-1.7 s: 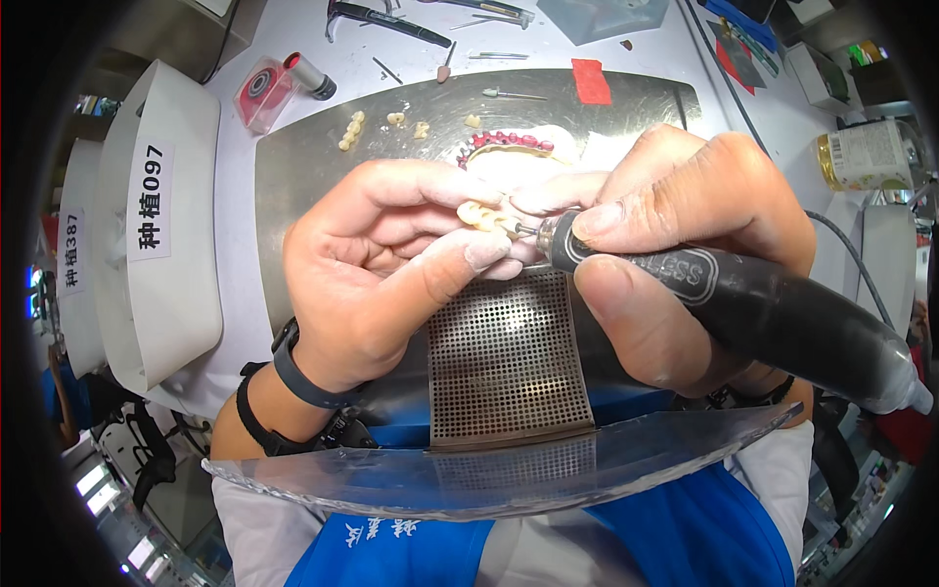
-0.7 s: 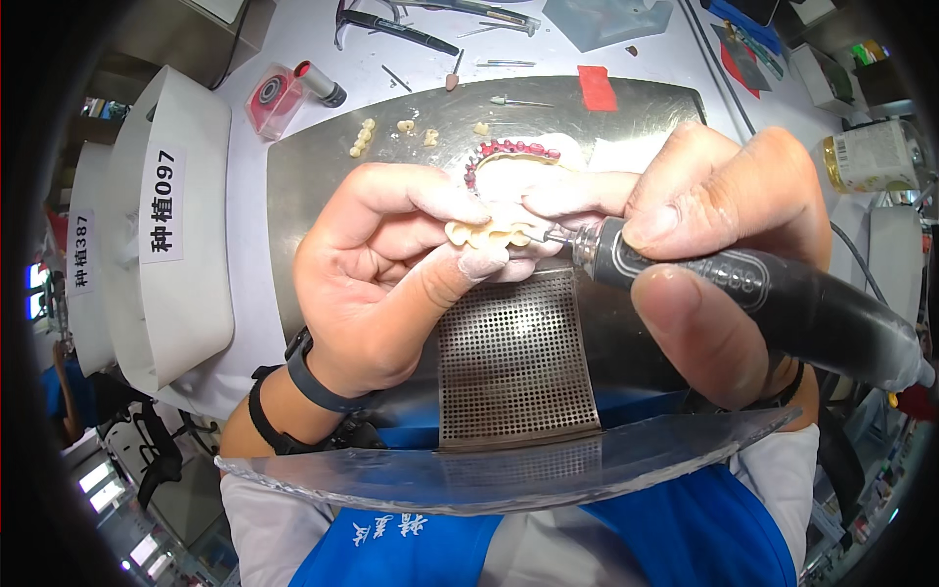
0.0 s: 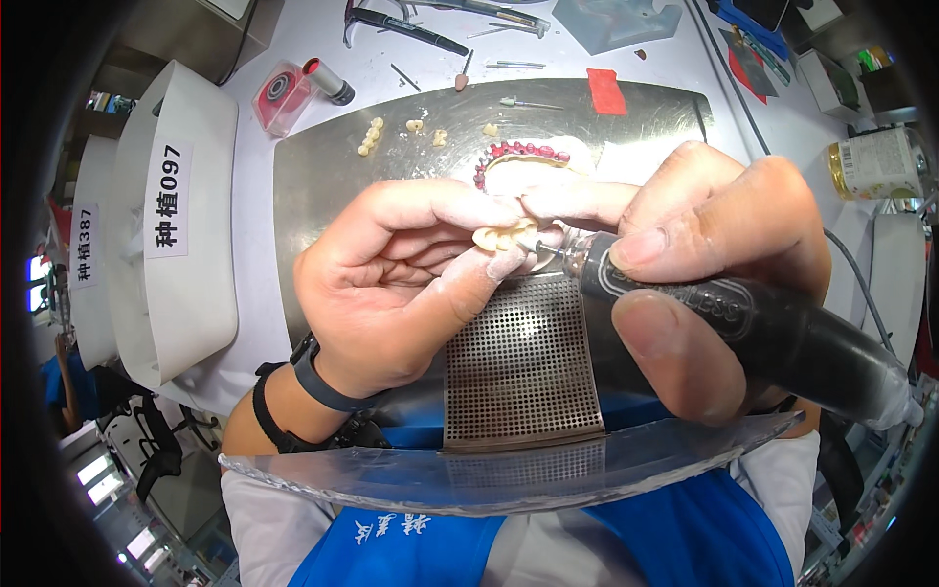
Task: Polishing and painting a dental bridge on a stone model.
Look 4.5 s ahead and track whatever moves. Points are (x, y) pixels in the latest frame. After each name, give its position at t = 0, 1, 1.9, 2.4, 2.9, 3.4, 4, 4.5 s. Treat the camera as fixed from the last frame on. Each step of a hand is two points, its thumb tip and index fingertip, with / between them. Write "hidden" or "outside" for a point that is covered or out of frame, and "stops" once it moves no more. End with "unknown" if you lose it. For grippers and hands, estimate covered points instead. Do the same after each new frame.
ivory dental bridge: (506, 236) (506, 234) (510, 238) (499, 234) (494, 190) (490, 184) (500, 200) (513, 214)
black rotary handpiece: (748, 323) (754, 315) (734, 318) (746, 283) (736, 268) (748, 286) (735, 282) (740, 285)
left hand: (488, 265)/(480, 196) (503, 271)/(490, 204) (498, 259)/(503, 203) (489, 278)/(480, 209) (465, 227)/(468, 155) (467, 209)/(488, 131) (488, 247)/(503, 165) (502, 262)/(508, 183)
right hand: (667, 344)/(709, 245) (625, 319)/(651, 249) (592, 303)/(620, 250) (676, 299)/(690, 203) (650, 281)/(654, 207) (642, 306)/(660, 225) (629, 268)/(643, 220) (607, 268)/(620, 240)

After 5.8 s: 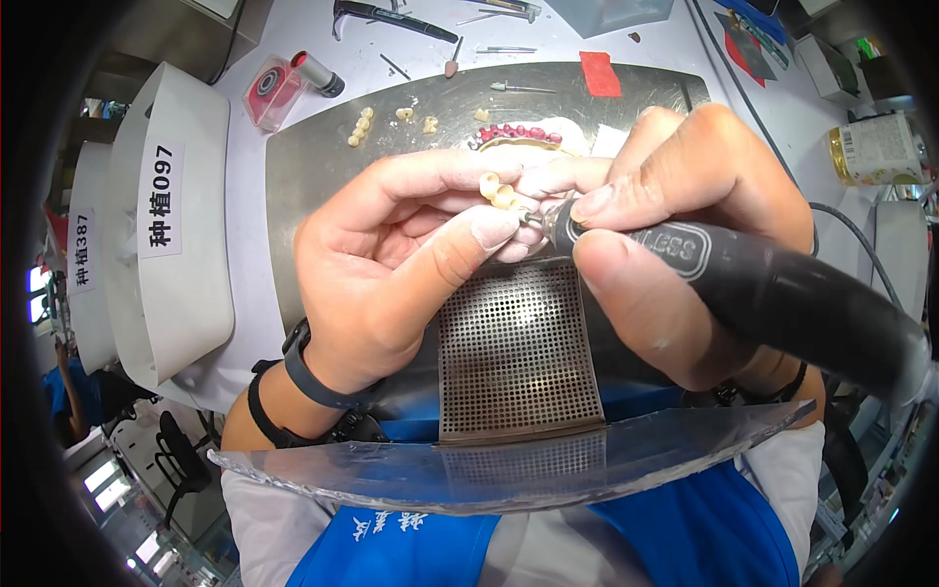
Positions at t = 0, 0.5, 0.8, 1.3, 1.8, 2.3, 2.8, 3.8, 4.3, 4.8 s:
ivory dental bridge: (502, 195) (503, 200) (490, 197) (479, 200) (487, 185) (504, 204) (503, 206) (511, 214) (501, 219) (504, 220)
black rotary handpiece: (741, 279) (741, 285) (746, 256) (756, 266) (764, 261) (762, 274) (755, 285) (750, 303) (738, 290) (738, 297)
left hand: (494, 241)/(493, 157) (492, 250)/(492, 171) (489, 251)/(480, 170) (479, 243)/(464, 166) (460, 220)/(476, 135) (462, 214)/(506, 170) (487, 237)/(514, 182) (490, 248)/(510, 199) stops
right hand: (596, 259)/(618, 218) (597, 258)/(619, 224) (622, 260)/(640, 213) (653, 269)/(672, 202) (684, 258)/(690, 172) (688, 287)/(697, 168) (658, 281)/(683, 192) (638, 283)/(663, 205) (659, 317)/(674, 212) (644, 305)/(664, 217)

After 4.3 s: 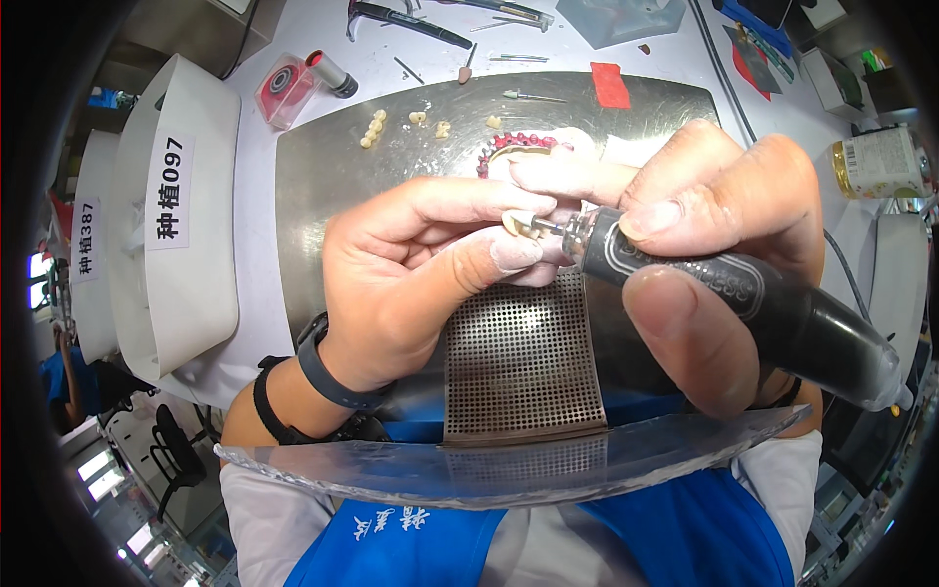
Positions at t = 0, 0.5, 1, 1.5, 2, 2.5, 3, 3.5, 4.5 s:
ivory dental bridge: (518, 223) (521, 224) (524, 222) (528, 218) (542, 218) (535, 222) stops
right hand: (672, 321)/(688, 224) (657, 310)/(679, 227) (666, 284)/(680, 197) (656, 304)/(681, 236) (646, 274)/(677, 214) (622, 286)/(663, 233) (621, 280)/(645, 229) (624, 280)/(649, 226) (630, 299)/(665, 246)

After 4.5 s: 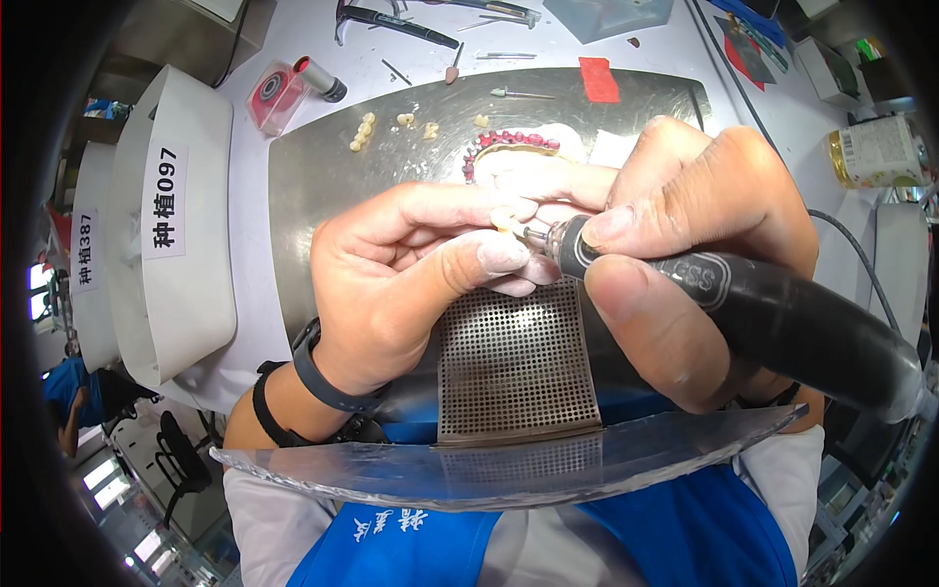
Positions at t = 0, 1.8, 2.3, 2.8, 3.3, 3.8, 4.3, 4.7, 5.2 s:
black rotary handpiece: (738, 301) (755, 258) (740, 292) (735, 305) (733, 311) (731, 313) (736, 310) (742, 310) (730, 307)
left hand: (491, 252)/(501, 212) (490, 265)/(509, 209) (482, 247)/(485, 171) (487, 260)/(491, 175) (495, 265)/(493, 183) (495, 276)/(500, 196) (497, 283)/(509, 211) (496, 278)/(489, 196) (496, 277)/(494, 195)
right hand: (600, 303)/(635, 248) (688, 289)/(700, 186) (642, 293)/(662, 227) (583, 322)/(616, 263) (603, 314)/(635, 248) (583, 309)/(609, 250) (620, 318)/(651, 250) (626, 308)/(648, 244) (613, 306)/(643, 244)

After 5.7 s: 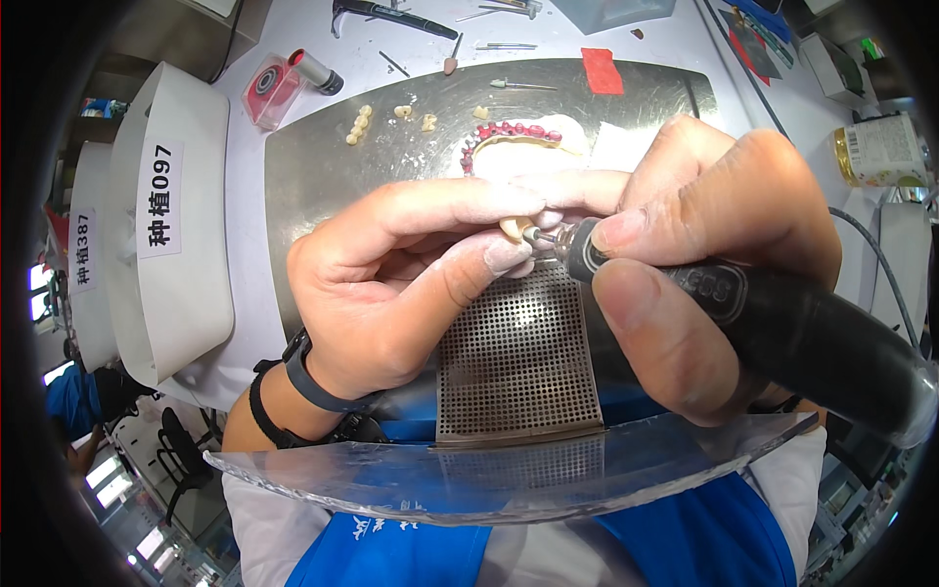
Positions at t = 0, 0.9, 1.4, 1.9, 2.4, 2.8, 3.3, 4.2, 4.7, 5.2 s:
ivory dental bridge: (516, 227) (515, 224) (515, 225) (502, 215) (508, 215) (372, 217) (407, 215) (479, 213) (483, 213) (490, 193)
black rotary handpiece: (747, 311) (748, 305) (757, 311) (749, 305) (759, 312) (665, 375) (653, 267) (784, 305) (756, 297) (718, 278)
left hand: (505, 275)/(508, 200) (509, 271)/(500, 194) (506, 270)/(498, 197) (499, 263)/(485, 170) (485, 250)/(483, 168) (383, 232)/(379, 192) (419, 135)/(429, 106) (450, 230)/(462, 157) (472, 244)/(448, 158) (465, 221)/(460, 138)
right hand: (598, 319)/(630, 263) (614, 290)/(646, 240) (622, 300)/(656, 245) (619, 297)/(649, 253) (644, 319)/(681, 268) (509, 263)/(565, 240) (555, 286)/(608, 250) (673, 282)/(694, 194) (720, 294)/(712, 190) (672, 311)/(698, 198)

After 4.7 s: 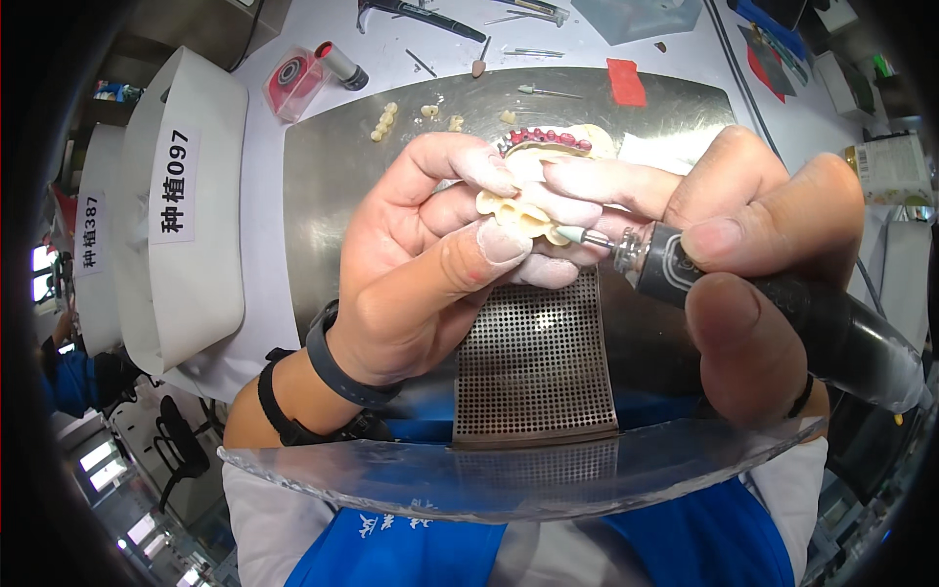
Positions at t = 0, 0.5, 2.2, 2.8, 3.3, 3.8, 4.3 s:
ivory dental bridge: (521, 217) (526, 198) (524, 191) (533, 200) (544, 213) stops
black rotary handpiece: (775, 307) (743, 288) (755, 284) (746, 285) (757, 288) (760, 292) (752, 293)
left hand: (511, 246)/(487, 161) (503, 223)/(496, 142) (497, 213)/(495, 137) (515, 230)/(504, 158) (530, 247)/(515, 169) (536, 246)/(514, 170) (530, 247)/(507, 168)
right hand: (743, 303)/(741, 210) (703, 317)/(728, 216) (713, 275)/(717, 195) (673, 284)/(684, 219) (657, 275)/(688, 218) (656, 265)/(678, 219) (647, 281)/(673, 225)

